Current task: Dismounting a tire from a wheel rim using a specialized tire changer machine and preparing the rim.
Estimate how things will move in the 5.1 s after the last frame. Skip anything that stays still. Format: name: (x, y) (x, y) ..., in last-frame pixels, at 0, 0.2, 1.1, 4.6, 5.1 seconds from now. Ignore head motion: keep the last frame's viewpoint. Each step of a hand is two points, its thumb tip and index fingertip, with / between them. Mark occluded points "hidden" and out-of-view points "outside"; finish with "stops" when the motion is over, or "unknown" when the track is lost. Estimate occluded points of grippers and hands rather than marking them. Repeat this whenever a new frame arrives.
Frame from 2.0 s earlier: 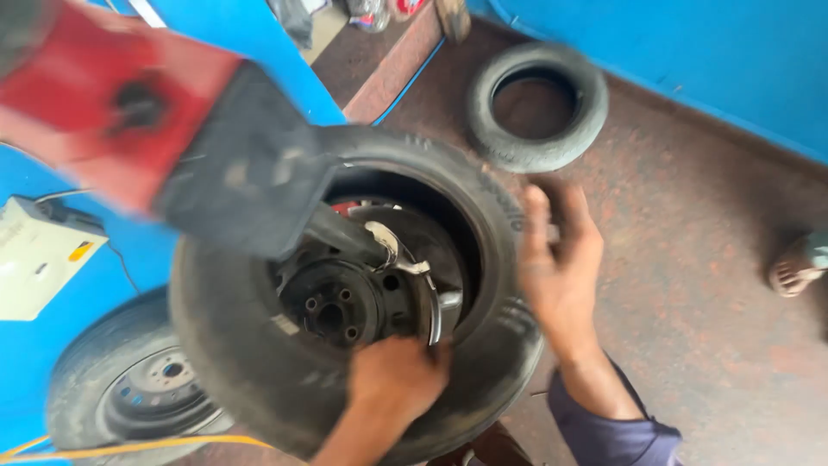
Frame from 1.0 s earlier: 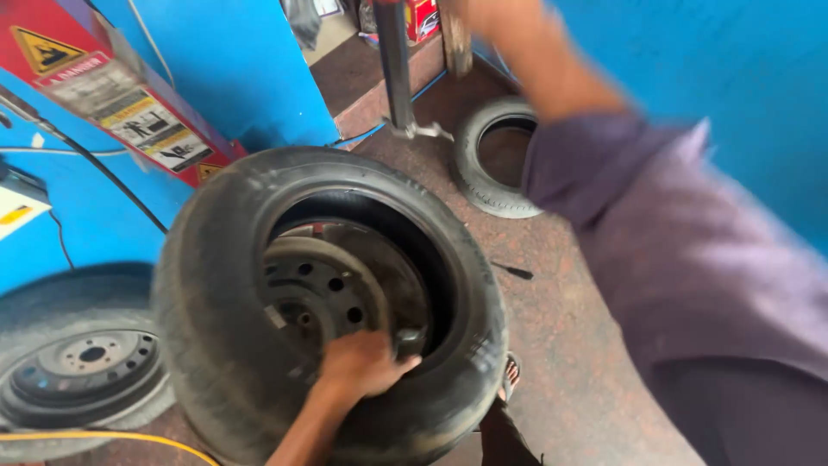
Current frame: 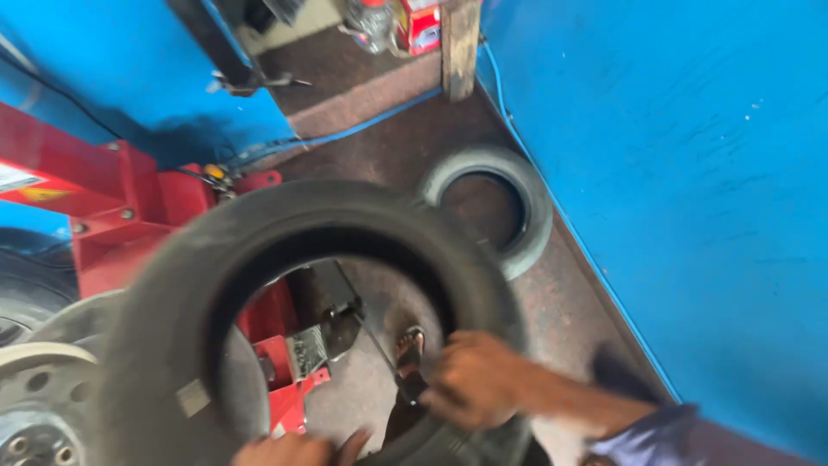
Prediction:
worn black car tire: (317, 339) (451, 294) (498, 197) stops
small dark scrubbing pad: hidden hidden hidden (102, 368) (84, 419)
left hand: (360, 441)/(316, 454) (458, 319)/(431, 341) (475, 397)/(465, 398) unknown
right hand: (432, 403)/(452, 395) (515, 315)/(530, 321) (533, 289)/(525, 271) (95, 341)/(122, 334) (80, 400)/(91, 389)

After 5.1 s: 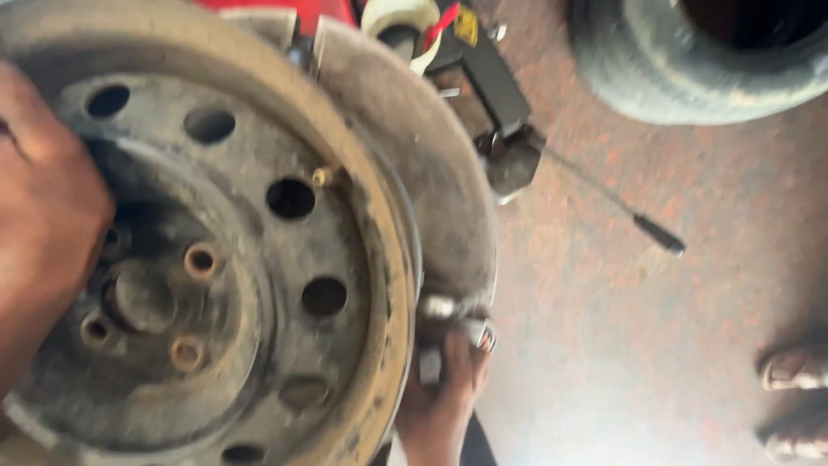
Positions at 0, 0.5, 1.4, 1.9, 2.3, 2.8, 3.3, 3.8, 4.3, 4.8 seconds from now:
dusty steel wheel rim: hidden hidden (135, 295) (117, 286) (81, 272) (91, 268) (80, 258) (114, 262) (93, 267) (121, 268)
small dark scrubbing pad: (431, 365) (441, 233) (449, 272) (438, 257) (429, 294) (413, 184) (440, 292) (433, 190) (444, 302) (429, 191)
round metal turntable with clamps: hidden hidden (403, 196) (398, 193) (377, 163) (376, 146) (397, 158) (404, 142) (405, 167) (397, 147)
right hand: (406, 336)/(417, 319) (414, 257)/(462, 231) (411, 262)/(447, 245) (406, 249)/(439, 218) (404, 255)/(445, 227) (391, 196)/(425, 176) (409, 254)/(435, 230) (399, 199)/(436, 169) (415, 249)/(450, 224) (399, 207)/(431, 178)

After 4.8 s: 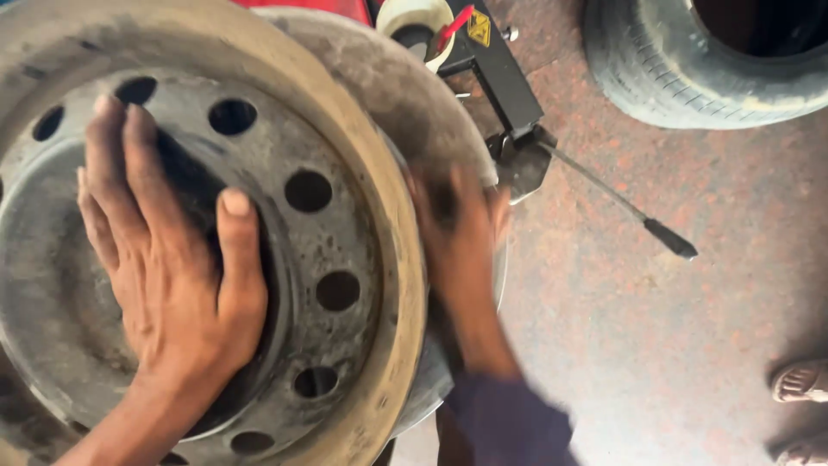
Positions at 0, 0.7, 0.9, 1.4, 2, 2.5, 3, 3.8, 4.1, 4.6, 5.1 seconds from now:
dusty steel wheel rim: (175, 259) (170, 261) (166, 251) (154, 247) (167, 235) (175, 246) (153, 256) (152, 269) (161, 264) (170, 239) (173, 224)
small dark scrubbing pad: (441, 201) (448, 244) (439, 202) (450, 288) (448, 261) (441, 195) (447, 297) (438, 220) (448, 244) (451, 247) (446, 213)
round metal turntable with clamps: (417, 162) (427, 171) (425, 153) (430, 169) (435, 168) (434, 141) (428, 177) (420, 170) (426, 171) (442, 164) (430, 127)
left hand: (233, 198)/(123, 112) (273, 257)/(181, 139) (204, 201)/(107, 117) (227, 204)/(133, 110) (241, 198)/(137, 100) (255, 238)/(174, 129) (215, 211)/(117, 114) (239, 259)/(173, 146) (245, 266)/(196, 151) (187, 182)/(97, 80) (200, 176)/(133, 71)
right hand: (412, 214)/(443, 188) (420, 221)/(457, 194) (418, 215)/(458, 190) (428, 244)/(463, 221) (423, 235)/(450, 217) (425, 217)/(461, 195) (427, 252)/(450, 238) (420, 238)/(453, 216) (429, 254)/(459, 234) (430, 219)/(464, 194) (426, 222)/(457, 201)

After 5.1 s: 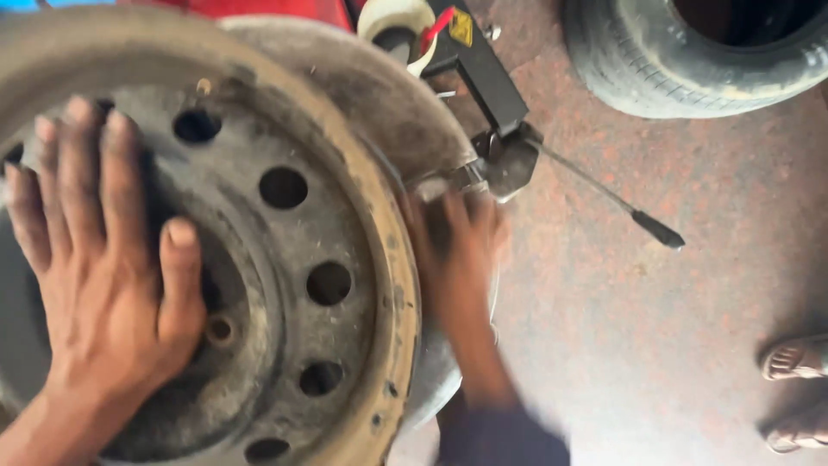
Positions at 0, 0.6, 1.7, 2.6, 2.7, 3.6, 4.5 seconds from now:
dusty steel wheel rim: (162, 272) (154, 272) (172, 275) (145, 294) (148, 296) (145, 278) (122, 284)
small dark scrubbing pad: (437, 229) (449, 258) (438, 213) (425, 248) hidden hidden hidden
round metal turntable with clamps: (408, 155) (419, 164) (438, 159) (406, 187) (387, 161) stops
left hand: (185, 224)/(114, 127) (157, 206)/(74, 122) (186, 221)/(155, 124) (208, 258)/(221, 169) (211, 255)/(223, 167) (204, 233)/(195, 136) (131, 172)/(49, 81)
right hand: (418, 239)/(447, 216) (419, 235)/(449, 210) (405, 209)/(431, 189) (412, 253)/(422, 225) (409, 283)/(415, 237) (395, 259)/(391, 201) (385, 270)/(388, 203)

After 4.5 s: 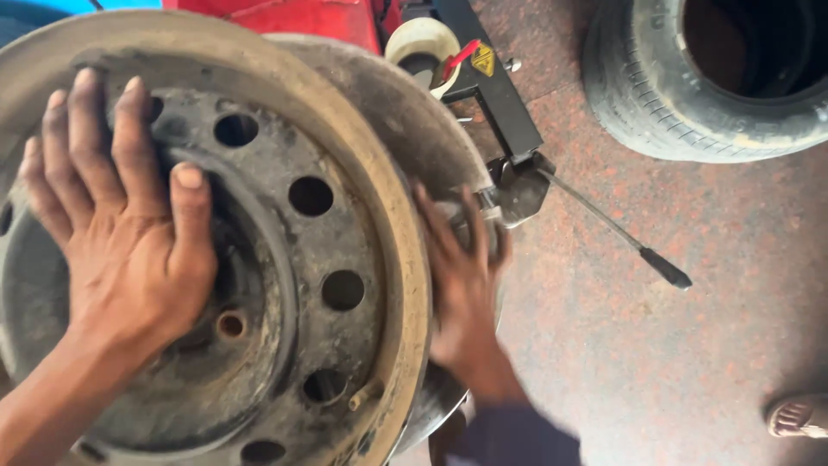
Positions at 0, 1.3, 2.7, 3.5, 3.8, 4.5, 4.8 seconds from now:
dusty steel wheel rim: (171, 269) (178, 273) (166, 271) (177, 279) (221, 273) stops
small dark scrubbing pad: hidden hidden hidden (438, 343) (415, 334) (414, 319) (414, 319)
round metal turntable with clamps: (420, 162) (427, 189) (430, 212) (431, 219) (439, 227) (437, 238) (432, 243)
left hand: (193, 170)/(131, 84) (264, 227)/(246, 133) (233, 189)/(184, 85) (257, 235)/(243, 128) (277, 235)/(266, 135) (274, 250)/(276, 150) (277, 269)/(296, 170)
right hand: (402, 279)/(409, 215) (394, 295)/(409, 226) (416, 337)/(411, 274) (417, 325)/(433, 297) (417, 345)/(420, 315) (419, 328)/(420, 298) (419, 321)/(420, 284)

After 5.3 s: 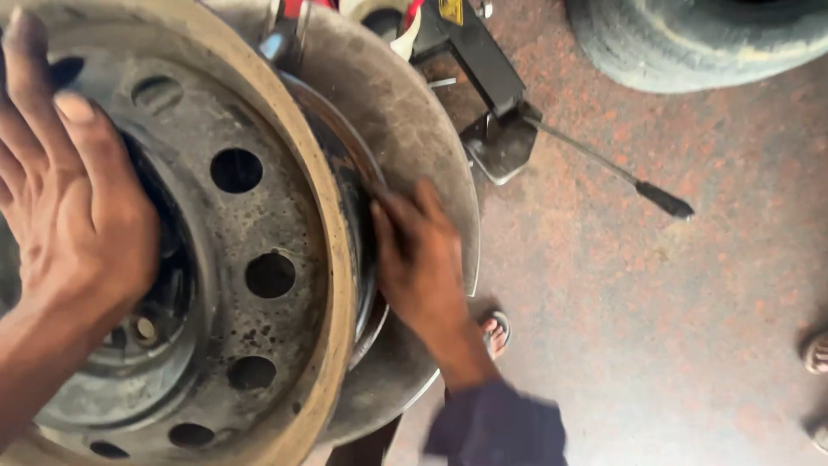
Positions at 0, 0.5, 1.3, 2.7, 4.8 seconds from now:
dusty steel wheel rim: (129, 252) (90, 259) (96, 236) (89, 233) outside
small dark scrubbing pad: (382, 207) (378, 284) (378, 181) (410, 252) hidden
round metal turntable with clamps: (401, 181) (393, 202) (385, 157) (396, 175) outside
left hand: (85, 108)/(19, 26) (109, 138)/(90, 48) (118, 133)/(61, 40) (165, 178)/(110, 62) outside
right hand: (391, 240)/(392, 212) (381, 290)/(380, 259) (382, 217)/(385, 194) (397, 238)/(415, 197) unknown

